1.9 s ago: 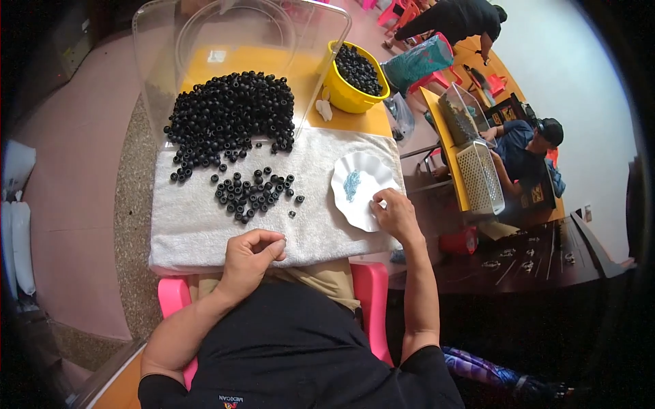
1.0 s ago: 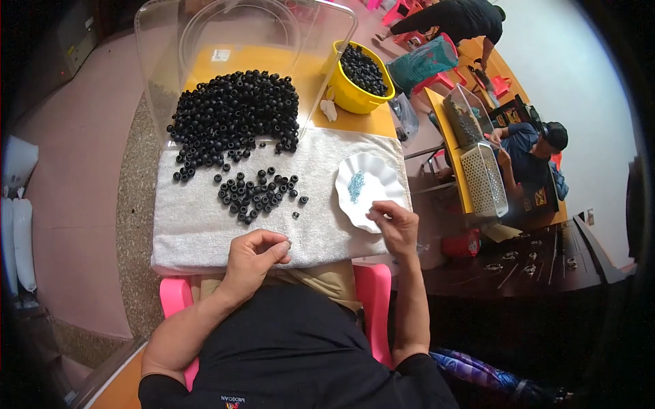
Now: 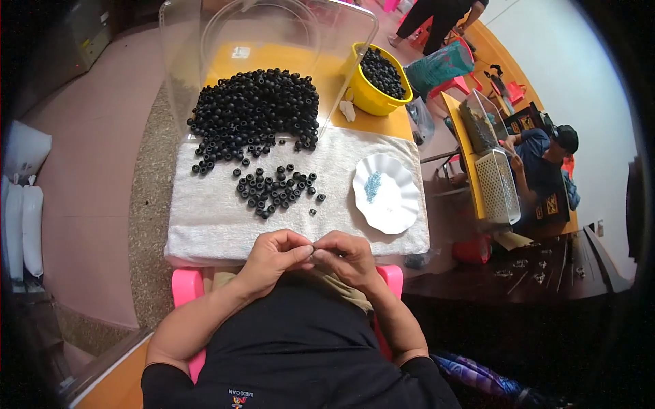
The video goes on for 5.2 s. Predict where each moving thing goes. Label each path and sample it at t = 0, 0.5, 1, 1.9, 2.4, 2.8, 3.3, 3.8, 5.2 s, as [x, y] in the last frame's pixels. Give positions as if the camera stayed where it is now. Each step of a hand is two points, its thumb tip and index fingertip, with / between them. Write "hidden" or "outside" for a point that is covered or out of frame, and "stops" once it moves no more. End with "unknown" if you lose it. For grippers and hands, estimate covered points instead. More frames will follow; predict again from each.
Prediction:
black plastic bead: [313, 248] [309, 241] [309, 242] [310, 239] [308, 235] [311, 240] [311, 244] [307, 236] [300, 238]
small black plastic insert: [312, 212] [312, 212] [312, 212] [310, 219] [309, 223] [311, 235] [310, 242] hidden hidden
left hand: [307, 248]/[309, 246] [303, 242]/[305, 239] [302, 242]/[302, 238] [303, 241]/[300, 237] [301, 238]/[300, 235] [305, 242]/[303, 238] [306, 245]/[303, 242] [299, 237]/[295, 235] [298, 237]/[292, 234]
right hand: [318, 253]/[316, 248] [312, 251]/[312, 238] [327, 218]/[326, 212] [318, 224]/[310, 213] [318, 230]/[313, 221] [319, 243]/[314, 238] [317, 246]/[314, 243] [312, 237]/[311, 228] [304, 240]/[306, 230]

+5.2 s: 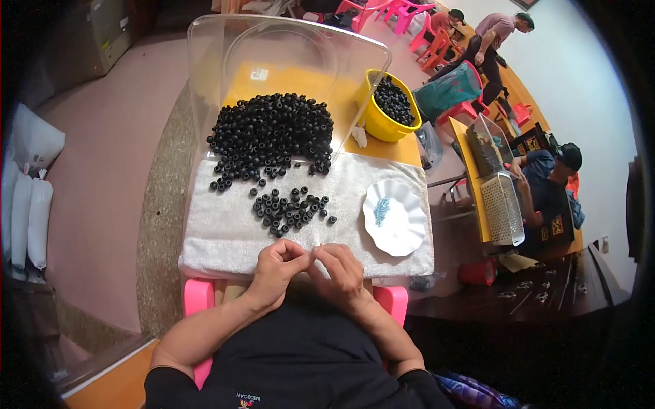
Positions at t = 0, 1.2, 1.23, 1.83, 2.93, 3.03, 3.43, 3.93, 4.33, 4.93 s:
black plastic bead: [311, 257] [382, 194] [382, 194] hidden hidden hidden hidden hidden hidden hidden
black plastic bead: hidden hidden hidden hidden hidden hidden [306, 191] [313, 221] [308, 250] [313, 254]
left hand: [310, 256]/[304, 253] [313, 260]/[309, 257] [314, 261]/[310, 257] [319, 268]/[317, 262] [319, 263]/[316, 260] [318, 263]/[316, 259] [318, 262]/[315, 259] [307, 249]/[306, 243] [307, 252]/[306, 244] [309, 261]/[308, 249]
right hand: [315, 259]/[317, 250] [378, 202]/[381, 195] [389, 186]/[394, 178] [333, 184]/[333, 177] [319, 184]/[319, 180] [319, 184]/[318, 180] [307, 196]/[308, 190] [317, 225]/[314, 217] [313, 261]/[311, 246] [315, 272]/[314, 251]

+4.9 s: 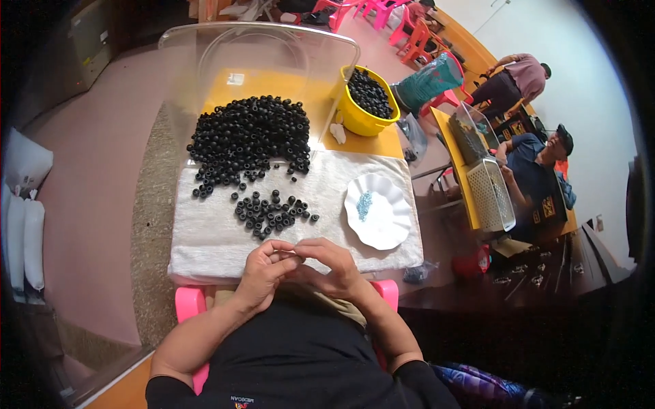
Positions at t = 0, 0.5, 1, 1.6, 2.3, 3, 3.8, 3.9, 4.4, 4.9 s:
black plastic bead: [298, 254] [298, 257] [303, 262] [308, 264] [308, 264] [304, 258] stops
small black plastic insert: hidden hidden hidden hidden hidden hidden hidden hidden [304, 185] [303, 203]
left hand: [294, 261]/[293, 249] [294, 259]/[292, 252] [297, 263]/[295, 257] [302, 266]/[301, 261] [303, 267]/[304, 263] [296, 258]/[296, 253] [298, 259]/[298, 255] [298, 260]/[298, 256] [298, 258]/[298, 253] [301, 263]/[305, 243]
right hand: [301, 271]/[297, 250] [307, 267]/[305, 256] [387, 230]/[384, 225] [337, 255]/[335, 249] [312, 270]/[310, 263] [311, 201]/[310, 195] [302, 190]/[296, 184] [302, 191]/[296, 184] [309, 192]/[304, 184] [304, 251]/[294, 242]

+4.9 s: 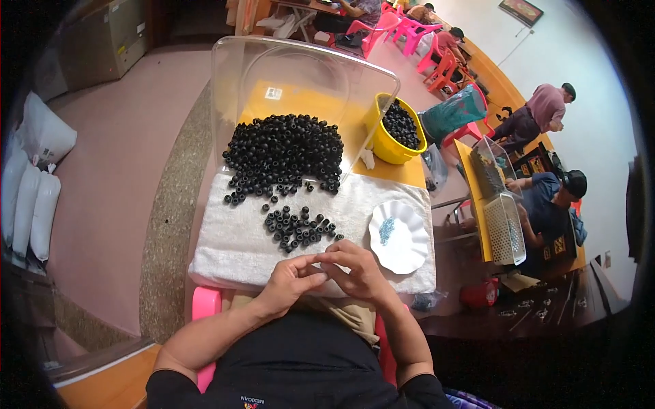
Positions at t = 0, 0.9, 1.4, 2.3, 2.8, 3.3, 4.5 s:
small black plastic insert: [329, 221] [324, 260] [324, 263] [329, 273] [328, 278] hidden hidden
left hand: [322, 277]/[328, 259] [322, 276]/[327, 264] [319, 275]/[324, 266] [324, 281]/[322, 269] [327, 287]/[325, 275] [321, 277]/[317, 270] [326, 283]/[320, 277]
right hand: [327, 267]/[319, 257] [326, 266]/[327, 259] [327, 268]/[329, 261] [336, 278]/[331, 275] [337, 284]/[333, 280] [329, 284]/[331, 272] [328, 287]/[332, 279]

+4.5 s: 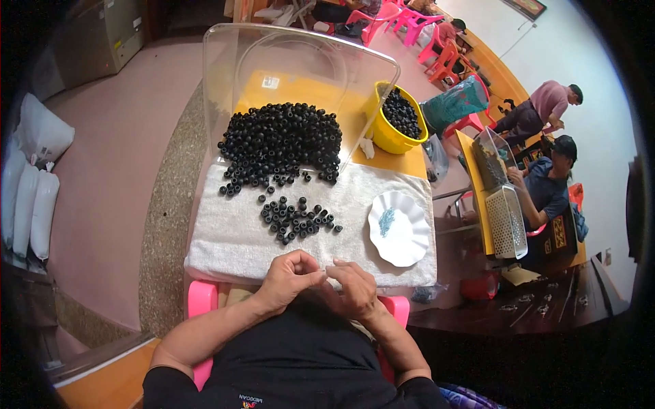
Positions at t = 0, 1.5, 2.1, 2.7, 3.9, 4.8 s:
black plastic bead: [325, 273] [362, 231] hidden hidden hidden hidden
black plastic bead: [307, 178] [307, 178] [307, 178] [306, 177] [319, 265] [322, 267]
right hand: [326, 280]/[329, 273] [363, 236]/[367, 226] [403, 165]/[404, 162] [315, 183]/[316, 174] [325, 275]/[320, 260] [324, 277]/[324, 263]

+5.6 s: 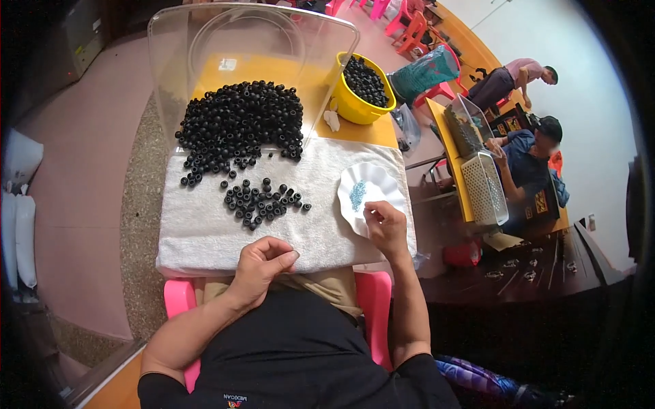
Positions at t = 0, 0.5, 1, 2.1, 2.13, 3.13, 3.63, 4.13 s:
right hand: [368, 213]/[369, 207] [362, 211]/[363, 207] [365, 217]/[366, 213] [312, 260]/[309, 254] [312, 260]/[309, 254] [306, 266]/[302, 257] [301, 187]/[301, 181] [280, 158]/[279, 155]

